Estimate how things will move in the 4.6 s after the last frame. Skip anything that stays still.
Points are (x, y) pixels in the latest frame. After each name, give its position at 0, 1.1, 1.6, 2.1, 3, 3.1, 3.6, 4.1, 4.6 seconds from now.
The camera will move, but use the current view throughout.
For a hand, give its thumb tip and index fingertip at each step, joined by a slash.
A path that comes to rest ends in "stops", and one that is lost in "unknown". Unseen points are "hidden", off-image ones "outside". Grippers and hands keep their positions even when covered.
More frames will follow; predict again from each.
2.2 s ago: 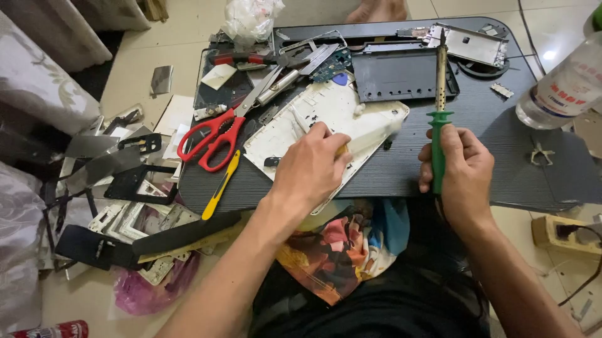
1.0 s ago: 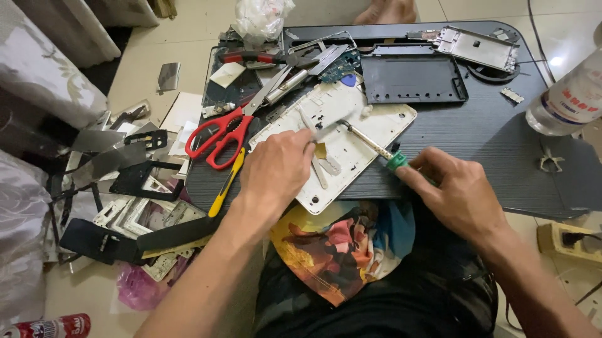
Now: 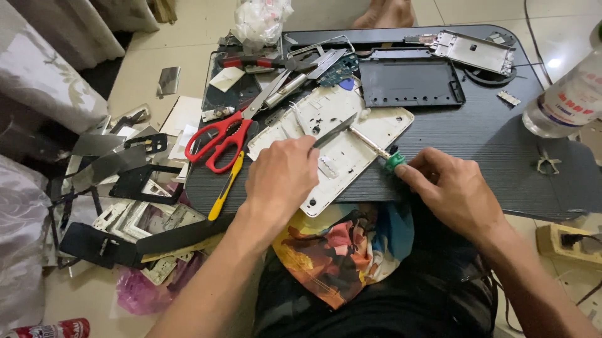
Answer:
left hand: (311, 153)/(308, 155) (316, 154)/(309, 161) (312, 153)/(310, 155) (311, 150)/(309, 154) (316, 150)/(311, 152) (315, 152)/(312, 156) (306, 151)/(297, 160) (301, 150)/(297, 160) (310, 152)/(306, 159)
right hand: (403, 170)/(412, 176) (405, 173)/(413, 180) (402, 182)/(418, 179) (404, 174)/(415, 181) (409, 164)/(414, 183) (411, 164)/(416, 185) (412, 166)/(418, 186) (412, 165)/(420, 188) (404, 182)/(419, 182)

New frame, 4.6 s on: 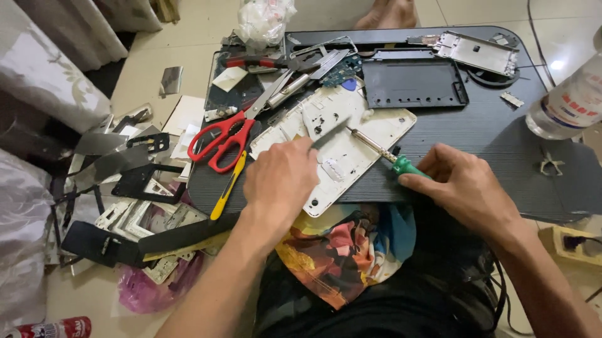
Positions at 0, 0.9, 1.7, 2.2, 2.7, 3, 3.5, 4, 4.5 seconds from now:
knife with orange handle: (312, 147) (306, 145) (314, 149) (325, 151) (324, 151) (322, 150) (321, 151) (321, 154) (320, 158)
left hand: (311, 152)/(307, 159) (304, 146)/(299, 154) (312, 154)/(306, 159) (323, 156)/(316, 162) (319, 156)/(316, 155) (318, 156)/(317, 157) (318, 157)/(316, 158) stops
right hand: (405, 182)/(420, 182) (411, 179)/(428, 178) (415, 177)/(432, 173) (415, 175)/(431, 174) (411, 183)/(435, 178) (412, 184)/(434, 177) (411, 186)/(434, 179) (410, 185)/(433, 179) (412, 180)/(431, 181)

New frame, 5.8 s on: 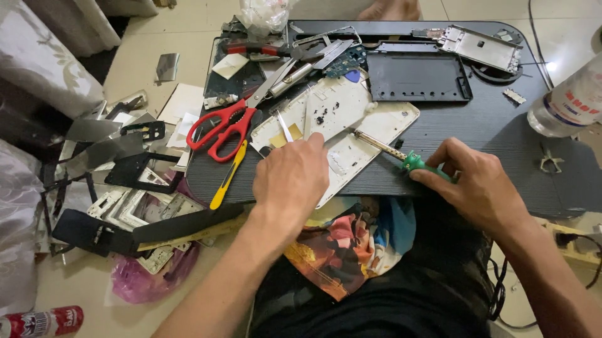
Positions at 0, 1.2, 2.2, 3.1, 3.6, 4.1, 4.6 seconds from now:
green-handled soldering iron: (411, 162) (410, 163) (410, 158) (412, 157) (409, 160) (411, 159) (426, 151)
knife with orange handle: (323, 147) (317, 145) (311, 141) (319, 142) (314, 143) (319, 134) (318, 134)
left hand: (321, 150)/(311, 158) (317, 152)/(306, 157) (305, 142)/(299, 151) (318, 145)/(309, 152) (312, 147)/(304, 155) (318, 140)/(308, 143) (308, 139)/(307, 135)
right hand: (417, 177)/(437, 173) (414, 178)/(431, 173) (413, 173)/(431, 167) (418, 174)/(435, 163) (420, 171)/(430, 175) (423, 164)/(432, 178) (434, 163)/(438, 170)

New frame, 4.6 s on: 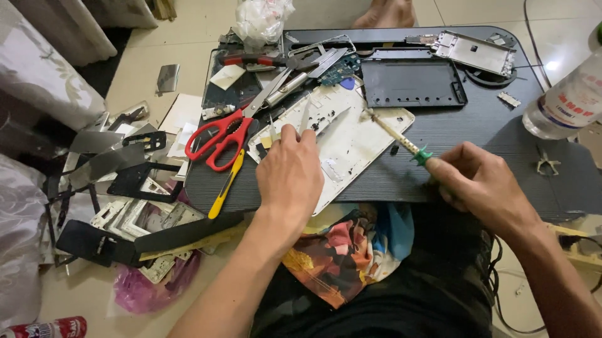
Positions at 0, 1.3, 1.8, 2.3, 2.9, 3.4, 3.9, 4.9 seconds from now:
green-handled soldering iron: (422, 157) (420, 160) (429, 161) (441, 162) (428, 171) stops
metal tweezers: (305, 119) (295, 108) (315, 113) (357, 113) (359, 138) (355, 134) (357, 138) (358, 138)
small white cotton wad: (365, 115) (365, 115) (365, 115) (365, 115) (374, 130) (373, 126) stops
left hand: (308, 148)/(306, 144) (289, 118)/(282, 100) (312, 105)/(302, 134) (350, 121)/(345, 122) (356, 142)/(358, 134) (351, 143)/(354, 128) (354, 145)/(355, 132) (349, 144)/(346, 143)
right hand: (431, 169)/(435, 176) (424, 178)/(427, 178) (435, 178)/(436, 180) (447, 176)/(447, 181) (435, 189)/(443, 191) stops

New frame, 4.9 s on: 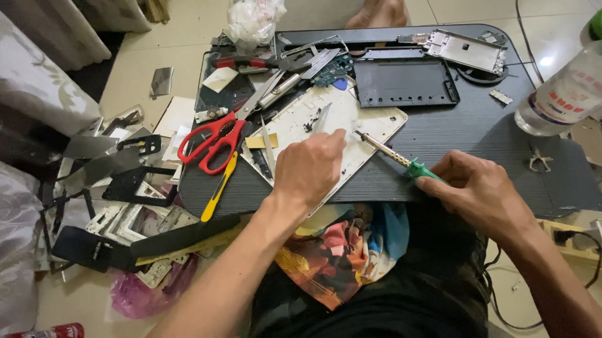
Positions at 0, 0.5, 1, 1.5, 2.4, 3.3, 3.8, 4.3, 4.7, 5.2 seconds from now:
left hand: (337, 145)/(334, 144) (340, 145)/(337, 143) (339, 148)/(336, 146) (340, 145)/(337, 142) (336, 145)/(332, 143) (341, 146)/(336, 157) (340, 147)/(333, 158) (339, 147)/(336, 154) stops
right hand: (421, 186)/(432, 189) (420, 186)/(429, 188) (420, 181)/(428, 188) (426, 173)/(429, 189) (426, 173)/(432, 170) (425, 179)/(435, 180) stops

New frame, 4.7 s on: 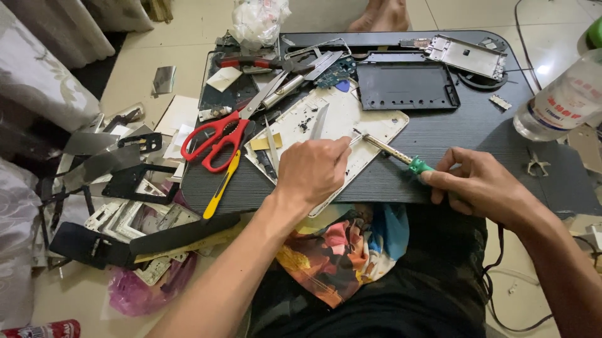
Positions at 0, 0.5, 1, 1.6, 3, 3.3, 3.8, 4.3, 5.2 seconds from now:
left hand: (343, 148)/(339, 155) (344, 148)/(339, 153) (342, 148)/(339, 151) (337, 146)/(335, 144) (344, 146)/(340, 151) (345, 148)/(343, 154) (342, 144)/(341, 147) (334, 149)/(330, 158) (355, 152)/(350, 155)

